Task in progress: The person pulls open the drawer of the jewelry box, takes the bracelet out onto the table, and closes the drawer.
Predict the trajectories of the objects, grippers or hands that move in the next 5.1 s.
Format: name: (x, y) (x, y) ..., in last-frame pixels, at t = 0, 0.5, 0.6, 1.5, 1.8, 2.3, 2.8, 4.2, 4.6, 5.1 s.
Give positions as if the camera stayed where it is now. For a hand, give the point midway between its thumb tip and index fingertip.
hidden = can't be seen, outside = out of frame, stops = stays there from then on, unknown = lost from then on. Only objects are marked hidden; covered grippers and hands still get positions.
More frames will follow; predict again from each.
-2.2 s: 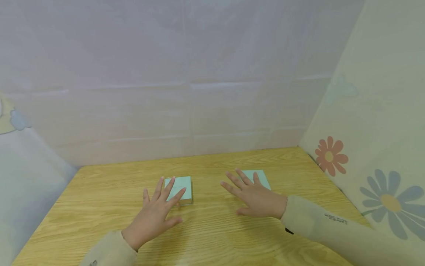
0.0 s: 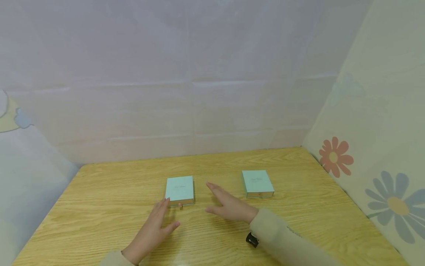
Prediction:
left hand: (178, 212) (175, 211) (175, 211) (175, 210) (175, 209) (181, 211) (183, 209) stops
right hand: (210, 196) (206, 194) (206, 194) (205, 187) (202, 184) (198, 181) (196, 184) (195, 179) stops

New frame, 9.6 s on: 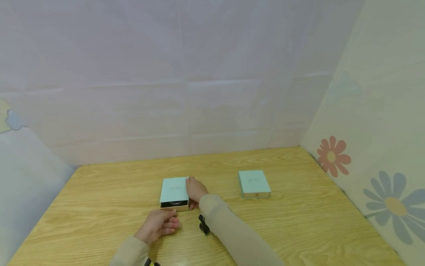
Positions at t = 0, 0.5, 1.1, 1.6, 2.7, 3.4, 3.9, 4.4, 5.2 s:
left hand: (179, 213) (179, 216) (180, 219) (181, 220) (181, 223) (180, 225) (180, 226) stops

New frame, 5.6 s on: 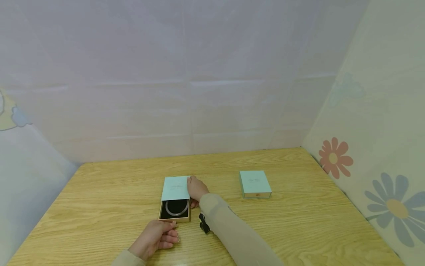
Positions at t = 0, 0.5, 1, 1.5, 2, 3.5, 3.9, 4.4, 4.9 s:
left hand: (180, 228) (181, 228) (178, 229) (180, 214) (185, 212) (187, 214) (185, 214) (181, 216) (179, 213)

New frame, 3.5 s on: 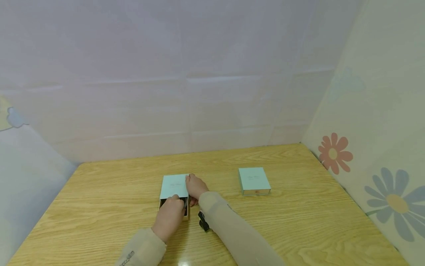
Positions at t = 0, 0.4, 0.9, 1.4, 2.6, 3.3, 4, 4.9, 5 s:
pale purple bangle bracelet: (182, 205) (182, 204) (179, 203) (177, 202) (170, 200) (167, 200) (163, 199) (154, 197) (153, 197)
left hand: (186, 213) (184, 212) (180, 214) (178, 212) (173, 197) (164, 194) (157, 196) (150, 197) (149, 197)

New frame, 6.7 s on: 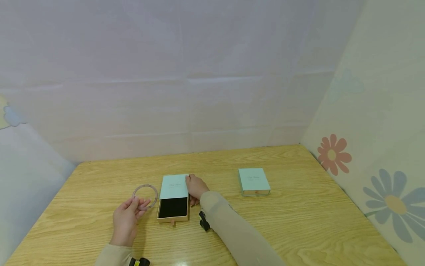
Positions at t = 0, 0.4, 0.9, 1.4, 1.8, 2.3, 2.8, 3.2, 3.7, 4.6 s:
pale purple bangle bracelet: (145, 197) (145, 198) (144, 199) (145, 200) (145, 201) (145, 202) (143, 203) (143, 203) (141, 204) (139, 203)
left hand: (141, 197) (141, 199) (141, 199) (142, 200) (142, 200) (141, 200) (140, 201) (141, 202) (138, 202) (132, 202)

